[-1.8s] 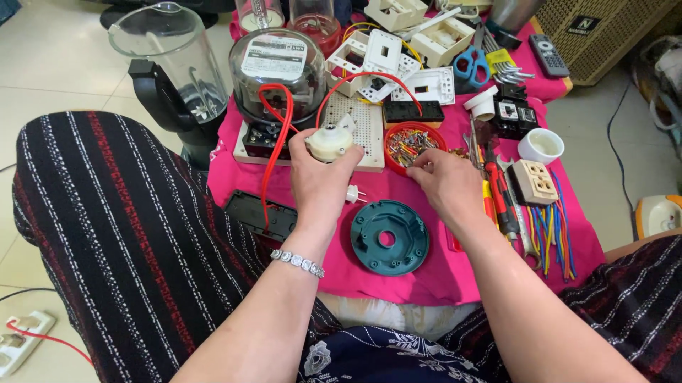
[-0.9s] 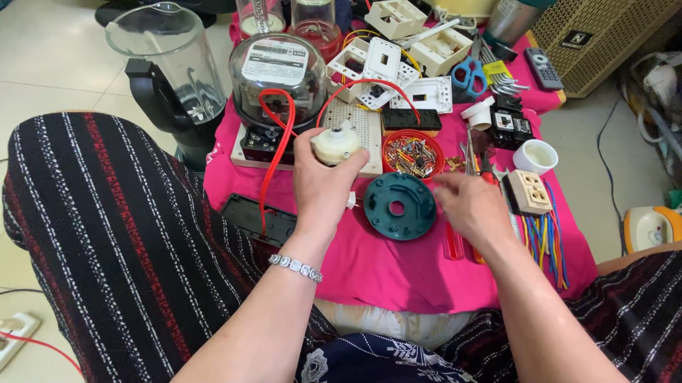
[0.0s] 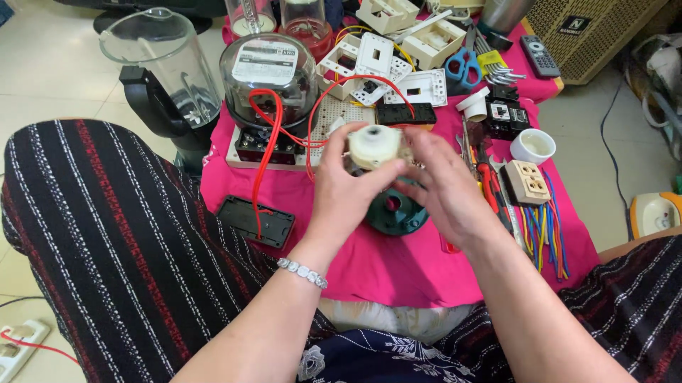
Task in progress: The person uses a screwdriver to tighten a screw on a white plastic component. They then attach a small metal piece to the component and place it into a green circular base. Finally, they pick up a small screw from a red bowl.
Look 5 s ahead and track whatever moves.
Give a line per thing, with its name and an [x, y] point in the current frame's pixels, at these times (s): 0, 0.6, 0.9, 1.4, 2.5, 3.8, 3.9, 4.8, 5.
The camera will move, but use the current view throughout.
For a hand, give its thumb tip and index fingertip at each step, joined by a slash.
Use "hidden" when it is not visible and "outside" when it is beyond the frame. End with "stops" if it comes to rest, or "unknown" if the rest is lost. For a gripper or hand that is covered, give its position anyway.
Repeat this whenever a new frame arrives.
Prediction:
small motor with white plastic housing: [375, 151] [370, 156] [372, 155] [380, 158] [362, 180] [362, 174] [348, 169] [407, 156] [419, 155]
left hand: [404, 167]/[366, 122] [404, 165]/[360, 130] [407, 165]/[364, 128] [404, 155]/[383, 125] [322, 137]/[374, 148] [304, 133]/[359, 139] [287, 142]/[327, 138] [364, 141]/[377, 137] [372, 150]/[378, 142]
right hand: [421, 135]/[408, 127] [406, 146]/[369, 180] [422, 132]/[363, 170] [430, 142]/[376, 172] [404, 155]/[357, 191] [413, 142]/[346, 188] [414, 145]/[335, 182] [438, 137]/[422, 148] [432, 138]/[438, 140]

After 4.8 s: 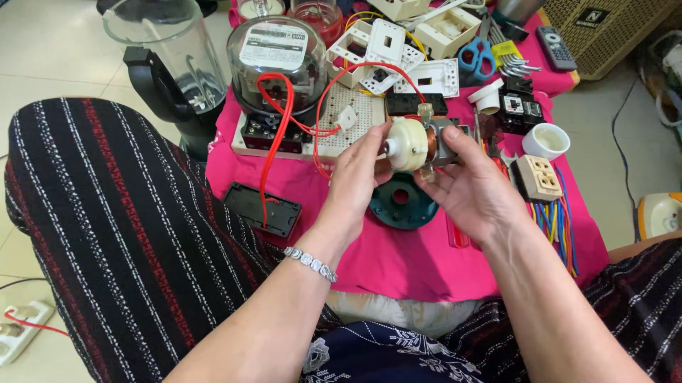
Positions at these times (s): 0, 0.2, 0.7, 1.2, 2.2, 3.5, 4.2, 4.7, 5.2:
small motor with white plastic housing: [420, 145] [433, 144] [419, 164] [409, 179] [410, 183] stops
left hand: [376, 127]/[389, 124] [383, 137]/[390, 129] [380, 194]/[377, 165] [376, 194]/[381, 178] [376, 179]/[380, 174] [382, 178]/[382, 171] stops
right hand: [454, 125]/[436, 137] [447, 126]/[453, 129] [408, 183]/[424, 132] [403, 196]/[407, 151] [406, 199]/[403, 156] [426, 212]/[433, 190] [424, 200]/[435, 193] [441, 197]/[435, 192] [435, 187]/[436, 193]

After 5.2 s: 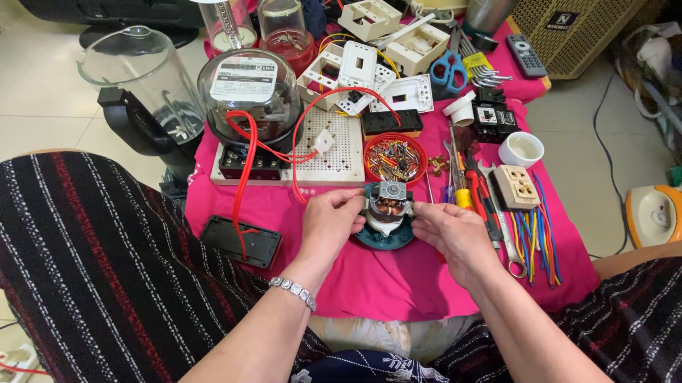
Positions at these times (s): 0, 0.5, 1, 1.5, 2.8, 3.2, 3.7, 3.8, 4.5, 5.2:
left hand: [360, 202]/[361, 194] [363, 203]/[364, 195] [362, 200]/[363, 193] [350, 197]/[358, 194] [359, 202]/[360, 200] [362, 200]/[358, 199] [361, 205]/[360, 203] [362, 204]/[361, 202] [352, 205]/[357, 195] [371, 236]/[376, 197]
right hand: [414, 205]/[416, 211] [414, 207]/[415, 209] [414, 206]/[417, 210] [413, 208]/[417, 209] [412, 207]/[416, 211] [420, 200]/[418, 207] [412, 213]/[414, 213] [413, 211]/[415, 211] [413, 204]/[415, 202] [401, 185]/[401, 180]

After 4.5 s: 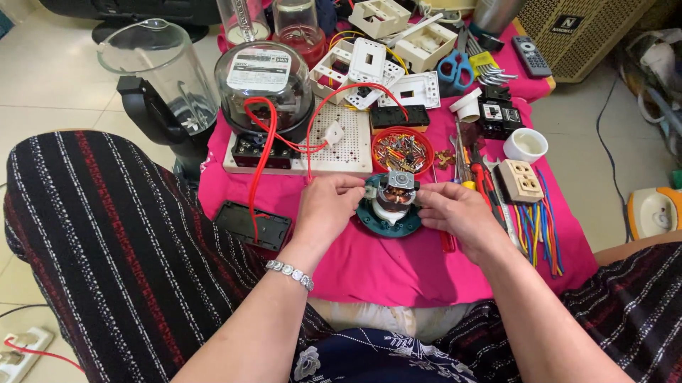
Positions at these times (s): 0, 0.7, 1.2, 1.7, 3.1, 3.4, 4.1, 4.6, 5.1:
small motor with white plastic housing: [395, 195] [393, 203] [390, 203] [368, 213] [382, 216] stops
green circular base: [390, 214] [390, 214] [390, 214] [365, 236] [375, 235] stops
red bowl of screws: [402, 152] [398, 153] [398, 159] [404, 179] [397, 171] stops
left hand: [357, 193]/[361, 184] [374, 222]/[380, 186] [394, 227]/[386, 181] [365, 241]/[370, 192] [381, 248]/[380, 199] stops
right hand: [416, 194]/[418, 192] [404, 176]/[404, 171] [415, 177]/[419, 183] [437, 169]/[430, 161] [423, 173]/[390, 171] [420, 180]/[390, 181] [445, 172]/[413, 180] [437, 181]/[414, 188] [412, 190]/[408, 191]

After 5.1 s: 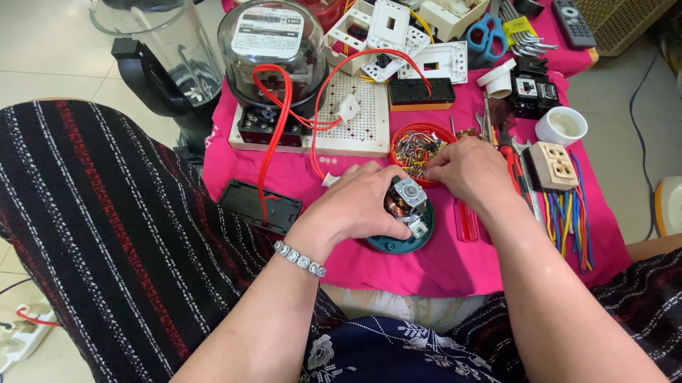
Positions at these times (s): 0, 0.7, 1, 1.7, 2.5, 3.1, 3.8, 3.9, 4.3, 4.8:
small screw: hidden hidden hidden [448, 190] [431, 214] [433, 187] hidden hidden hidden hidden
left hand: [405, 237]/[401, 179] [406, 237]/[402, 179] [404, 237]/[402, 180] [419, 230]/[402, 172] [408, 230]/[411, 177] [416, 227]/[398, 180] [418, 224]/[400, 174] stops
right hand: [436, 173]/[430, 173] [445, 172]/[436, 173] [435, 174]/[433, 174] [451, 194]/[454, 190] [436, 215]/[443, 211] [442, 181]/[438, 190] [473, 154]/[455, 145] [472, 154]/[452, 150] [472, 154]/[450, 151] [460, 154]/[455, 158]

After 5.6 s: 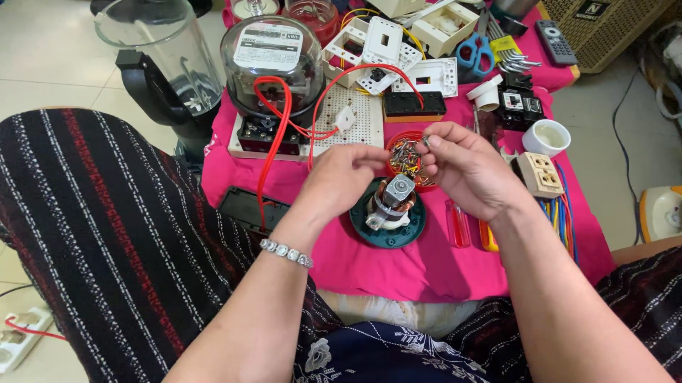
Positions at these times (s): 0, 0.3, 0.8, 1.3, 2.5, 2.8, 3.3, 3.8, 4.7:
small screw: [425, 139] [407, 143] [402, 142] [403, 145] [389, 142] [394, 139] [389, 139] [395, 137] [447, 139]
left hand: [365, 176]/[389, 161] [402, 151]/[404, 136] [393, 145]/[395, 138] [397, 145]/[395, 140] [379, 133]/[378, 134] [374, 134]/[371, 131] [380, 137]/[383, 133] [386, 135]/[395, 130] [403, 215]/[405, 170]
right hand: [430, 137]/[424, 128] [413, 143]/[409, 134] [406, 143]/[402, 132] [404, 143]/[405, 130] [395, 152]/[394, 132] [404, 147]/[399, 134] [396, 150]/[397, 137] [406, 141]/[406, 130] [456, 140]/[457, 136]

